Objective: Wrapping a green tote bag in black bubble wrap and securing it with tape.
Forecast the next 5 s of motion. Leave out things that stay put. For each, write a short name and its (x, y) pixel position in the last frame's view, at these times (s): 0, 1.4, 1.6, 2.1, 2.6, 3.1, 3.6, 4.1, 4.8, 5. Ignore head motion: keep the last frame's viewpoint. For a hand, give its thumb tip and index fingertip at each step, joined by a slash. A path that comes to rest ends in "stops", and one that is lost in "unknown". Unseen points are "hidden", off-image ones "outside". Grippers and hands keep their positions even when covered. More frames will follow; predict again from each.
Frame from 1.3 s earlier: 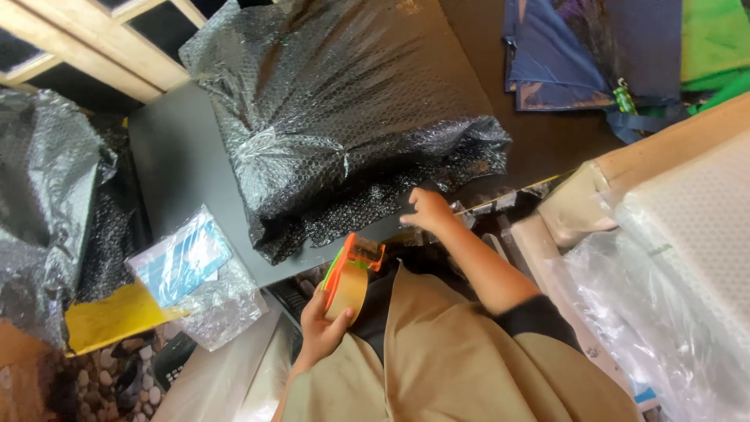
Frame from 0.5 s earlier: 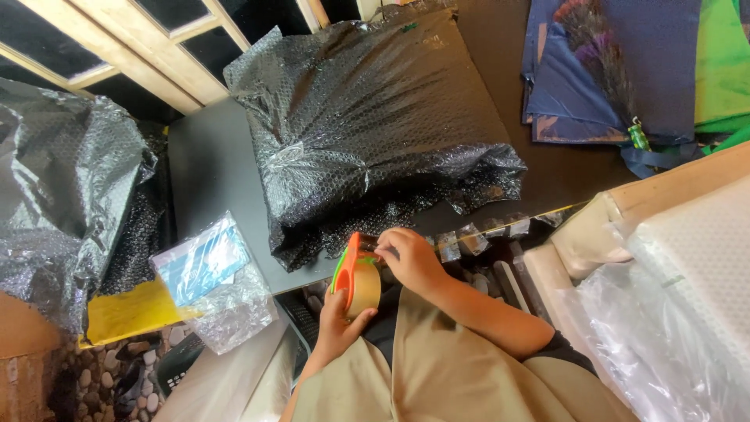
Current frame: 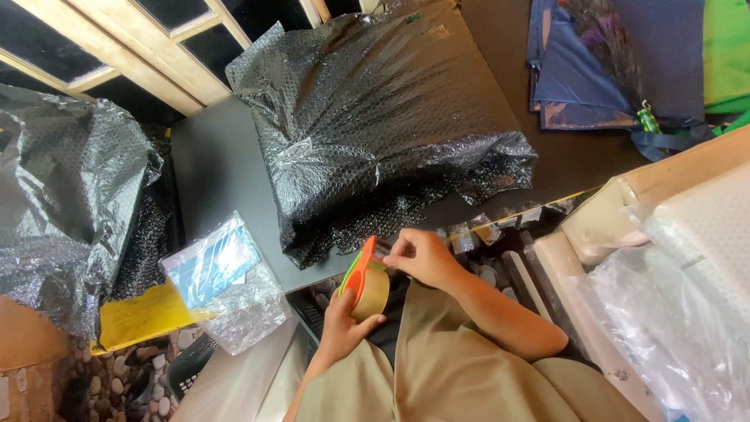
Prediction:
orange tape dispenser with tape roll: (367, 282) (391, 290) (388, 291) (362, 279) (263, 290) (234, 297) (226, 268) stops
piece of clear tape: hidden hidden hidden (406, 260) (415, 244) stops
left hand: (383, 314)/(354, 310) (387, 311)/(363, 323) (387, 313)/(364, 326) (360, 306)/(347, 298) (260, 310)/(262, 330) (230, 314)/(229, 338) (251, 278)/(237, 278) (354, 229)/(349, 213) (399, 202)/(391, 193) (400, 199)/(390, 193)
right hand: (384, 262)/(400, 260) (405, 260)/(407, 265) (400, 259)/(409, 265) (405, 255)/(416, 255) (412, 243)/(419, 244) (415, 241)/(427, 238) (466, 260)/(469, 258) (448, 192)/(443, 188) (421, 213)/(418, 199) (416, 229)/(409, 205)

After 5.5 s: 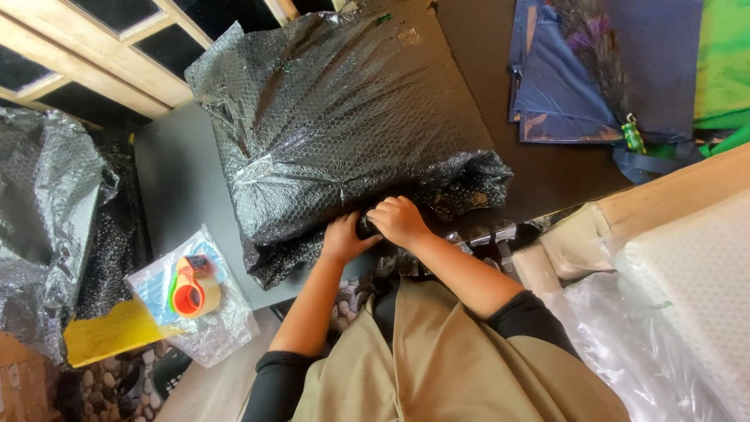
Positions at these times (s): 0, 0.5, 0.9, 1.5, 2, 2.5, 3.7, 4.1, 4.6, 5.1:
piece of clear tape: hidden hidden hidden (544, 272) (544, 272) (517, 247) (357, 207) (355, 208) (348, 199) (348, 194)
left hand: (376, 236)/(361, 210) (351, 210)/(352, 212) (349, 202)/(353, 201) (348, 199)/(354, 200) (353, 201)/(352, 201) (353, 202)/(356, 203) (352, 204)/(339, 202) (352, 205)/(340, 203) (343, 205)/(338, 203) (250, 240)/(238, 234)
right hand: (369, 216)/(372, 216) (370, 197)/(377, 198) (347, 244)/(346, 233) (423, 244)/(416, 241) (543, 232)/(570, 214) (509, 228)/(514, 226) (363, 204)/(369, 197) (360, 211)/(375, 215) (357, 208)/(353, 191) (366, 197)/(367, 184)

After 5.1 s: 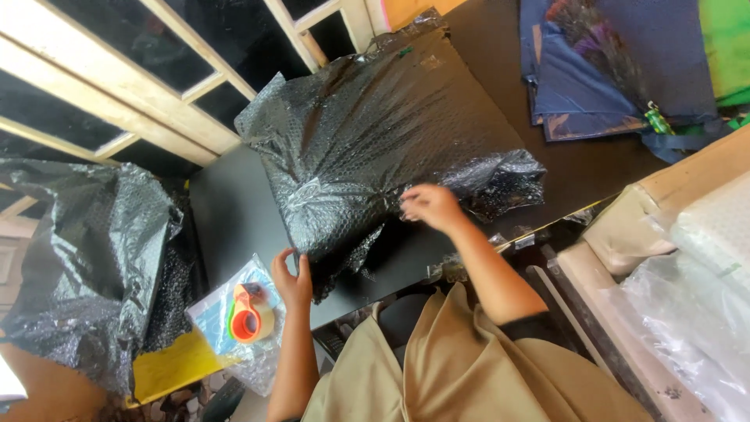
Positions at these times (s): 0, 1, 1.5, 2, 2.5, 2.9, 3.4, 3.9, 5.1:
black bubble-wrapped package: (387, 149) (383, 156) (383, 151) (381, 152) (382, 151) (374, 154) (371, 156) (372, 154) (381, 152)
left hand: (303, 255)/(292, 251) (320, 272)/(313, 273) (327, 281)/(319, 265) (331, 279)/(325, 265) (341, 280)/(336, 264) (330, 270)/(335, 261) (325, 268)/(330, 260) (317, 265)/(318, 266) (325, 257)/(329, 249)
right hand: (409, 203)/(407, 191) (370, 270)/(356, 264) (362, 263)/(357, 257) (362, 278)/(356, 256) (357, 266)/(362, 264) (346, 278)/(351, 280) (336, 257)/(345, 265) (334, 242)/(336, 251) (538, 221)/(546, 219)

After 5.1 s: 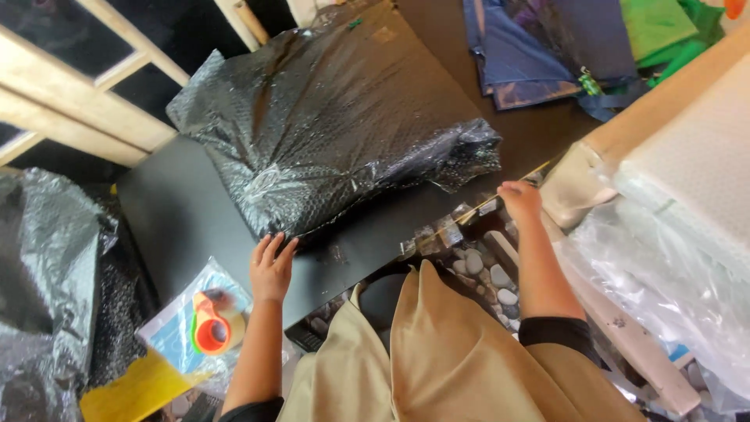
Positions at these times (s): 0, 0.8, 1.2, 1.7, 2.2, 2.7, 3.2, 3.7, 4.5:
piece of clear tape: (489, 205) (482, 200) (329, 243) (292, 241) (289, 240) (288, 238) (292, 234) (298, 232) hidden
left hand: (293, 248)/(296, 240) (295, 247)/(296, 239) (293, 246)/(292, 239) (290, 245)/(289, 240) (288, 244)/(287, 240) (287, 245)/(286, 238) (298, 248)/(284, 232) (302, 244)/(290, 227) (459, 199)/(465, 157)
right hand: (496, 186)/(502, 184) (483, 200)/(484, 199) (336, 248)/(339, 240) (296, 243)/(300, 238) (292, 240)/(307, 250) (289, 239)/(284, 234) (296, 237)/(290, 226) (370, 215)/(366, 208) (480, 151)/(493, 137)

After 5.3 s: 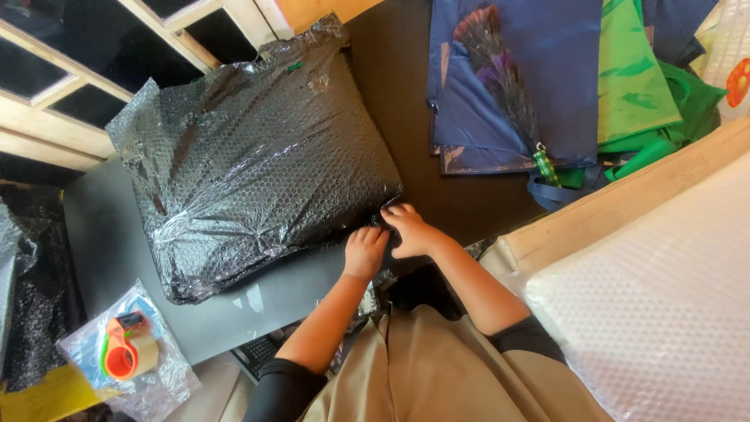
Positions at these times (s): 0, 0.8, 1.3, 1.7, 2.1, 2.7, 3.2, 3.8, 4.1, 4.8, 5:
piece of clear tape: hidden hidden hidden (387, 279) (387, 279) (390, 278) (394, 281) (388, 205) (382, 198) (389, 189) (388, 194)
left hand: (383, 238)/(385, 234) (384, 212)/(380, 215) (363, 227)/(343, 208) (377, 205)/(371, 188) (376, 202)/(371, 188) (376, 200)/(371, 187) (376, 200)/(371, 187) (375, 201)/(370, 188) (375, 202)/(371, 188) (380, 203)/(381, 193) (383, 206)/(381, 188)
right hand: (395, 251)/(381, 213) (394, 204)/(394, 202) (393, 198)/(410, 192) (393, 198)/(408, 191) (403, 191)/(416, 188) (390, 276)/(388, 270) (401, 294)/(405, 295) (390, 210)/(395, 206) (390, 197)/(392, 194) (389, 197)/(390, 172) (396, 206)/(392, 189)

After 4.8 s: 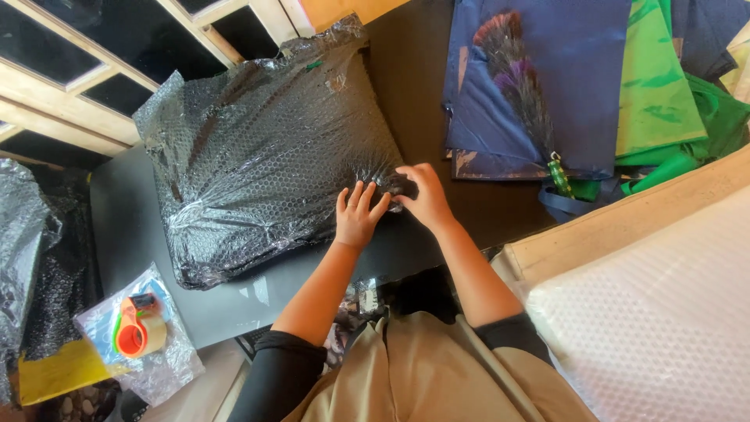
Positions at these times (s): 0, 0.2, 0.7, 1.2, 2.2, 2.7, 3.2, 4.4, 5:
black bubble-wrapped package: (277, 169) (277, 170) (279, 169) (273, 168) (220, 243) (240, 250) (278, 205) (244, 195) (231, 191)
green tote bag: hidden hidden hidden hidden (255, 128) (316, 159) (388, 234) (318, 277) (292, 268)
left hand: (386, 204)/(387, 194) (389, 207)/(387, 190) (388, 209)/(387, 188) (313, 290)/(298, 277) (224, 338)/(223, 325) (210, 338)/(223, 331) (163, 207)/(151, 198) (182, 333)/(170, 332) (259, 247)/(256, 235)
right hand: (395, 199)/(397, 174) (401, 208)/(398, 191) (398, 206)/(394, 190) (411, 154)/(415, 145) (337, 194)/(353, 180) (342, 260)/(370, 247) (297, 290)/(328, 284) (345, 284)/(338, 278) (312, 272)/(304, 266)

